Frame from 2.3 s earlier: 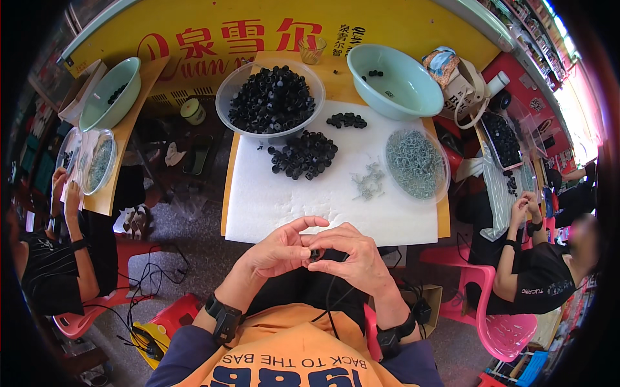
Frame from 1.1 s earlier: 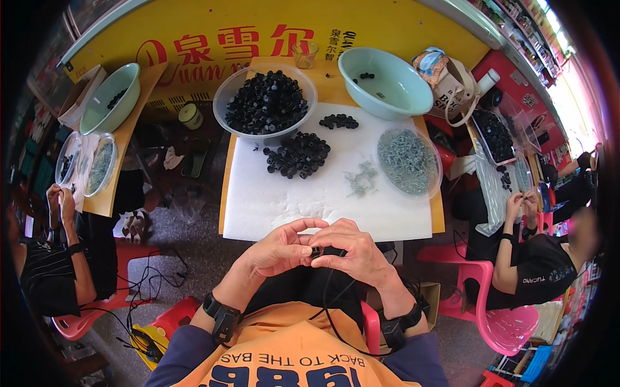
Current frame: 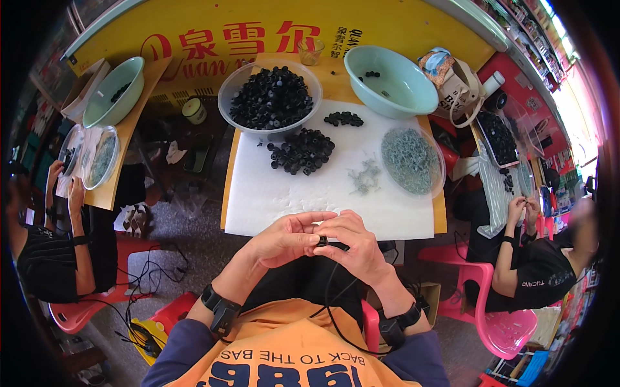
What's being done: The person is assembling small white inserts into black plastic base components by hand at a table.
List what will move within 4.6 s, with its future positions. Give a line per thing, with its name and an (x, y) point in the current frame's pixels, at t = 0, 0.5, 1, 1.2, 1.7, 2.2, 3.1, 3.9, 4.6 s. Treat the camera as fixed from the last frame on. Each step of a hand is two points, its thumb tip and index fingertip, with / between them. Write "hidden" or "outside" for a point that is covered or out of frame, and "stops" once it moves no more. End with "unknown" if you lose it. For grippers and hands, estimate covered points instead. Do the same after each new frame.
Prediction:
black plastic assembly: (322, 240) (323, 237) (385, 122) (390, 119) (401, 110) (412, 102) stops
black plastic base: hidden hidden hidden hidden (310, 176) (383, 205) (378, 222) (346, 220) (346, 213)
small pale insert: hidden hidden hidden hidden hidden hidden (373, 209) (344, 216) (343, 212)
left hand: (316, 238)/(331, 216) (318, 232)/(333, 213) (285, 191)/(300, 185) (277, 185)/(294, 178) (279, 190)/(292, 183) (349, 161)/(353, 160) (365, 205)/(368, 202) (337, 216)/(340, 213) (336, 212)/(339, 209)
right hand: (317, 249)/(322, 235) (317, 243)/(319, 230) (374, 138)/(373, 125) (360, 137)/(363, 125) (312, 181)/(313, 171) (379, 209)/(380, 196) (380, 227)/(380, 213) (348, 223)/(346, 210) (343, 219)/(344, 206)

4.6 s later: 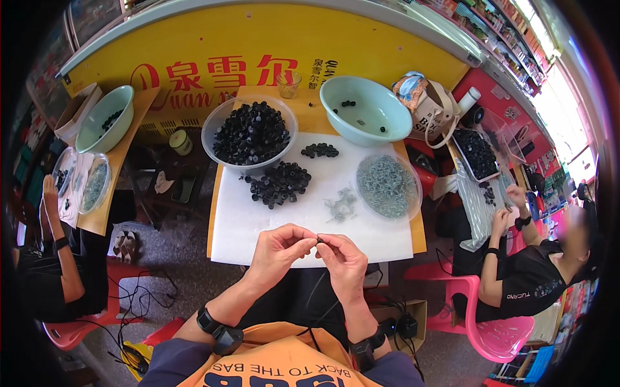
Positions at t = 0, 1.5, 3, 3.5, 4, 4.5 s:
black plastic base: (320, 240) (331, 239) (299, 250) (297, 250) (294, 253) (294, 264)
black plastic cap: hidden hidden (285, 247) (287, 248) (290, 250) (290, 264)
left hand: (311, 239)/(313, 237) (296, 218)/(294, 210) (275, 245)/(282, 238) (280, 249)/(284, 241) (282, 253)/(288, 243) (284, 263)/(292, 241)
right hand: (317, 245)/(318, 234) (326, 246)/(329, 236) (299, 255)/(302, 242) (297, 256)/(300, 243) (294, 259)/(299, 247) (290, 274)/(291, 253)

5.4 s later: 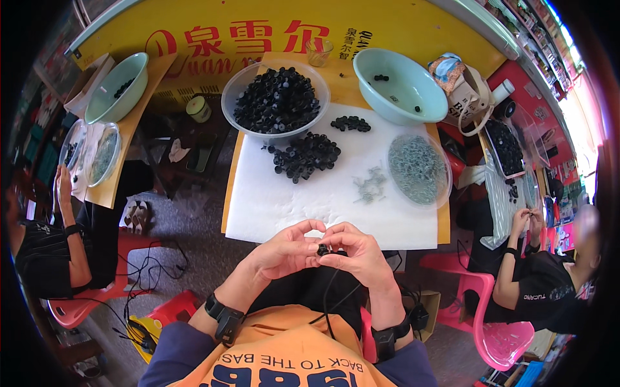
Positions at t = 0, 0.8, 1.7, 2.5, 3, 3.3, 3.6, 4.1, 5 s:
black plastic base: (325, 250) (321, 255) (320, 264) (312, 268) (320, 254) (348, 199) (359, 147) (370, 84) (370, 84)
black plastic cap: (321, 250) (318, 255) (318, 263) (311, 268) (319, 254) (348, 199) (359, 147) (370, 84) (370, 84)
left hand: (315, 244)/(323, 228) (313, 250)/(324, 230) (314, 261)/(326, 238) (307, 268)/(322, 245) (312, 251)/(326, 232) (310, 219)/(323, 203) (287, 195)/(299, 189) (297, 199)/(303, 195) (347, 176)/(350, 175)
right hand: (320, 260)/(318, 245) (315, 265)/(317, 247) (316, 274)/(317, 259) (306, 279)/(310, 264) (313, 263)/(315, 248) (346, 207)/(346, 195) (378, 134)/(383, 125) (320, 174)/(326, 169) (395, 224)/(393, 212)

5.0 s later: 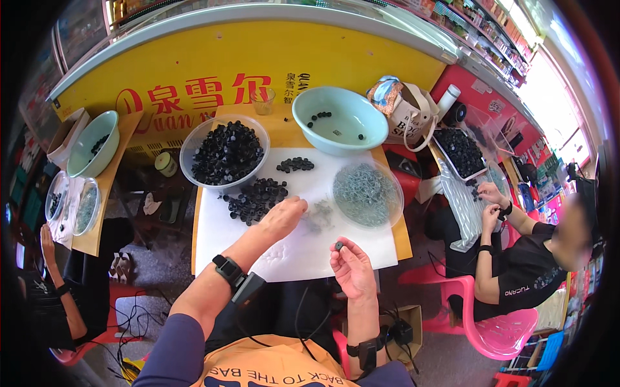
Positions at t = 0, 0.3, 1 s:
black plastic base: (339, 246) (315, 253) (303, 253)
left hand: (297, 212)/(300, 211) (285, 237)/(287, 233) (283, 232)/(284, 225)
right hand: (343, 248)/(339, 237) (319, 255)/(313, 246) (304, 257)/(302, 248)

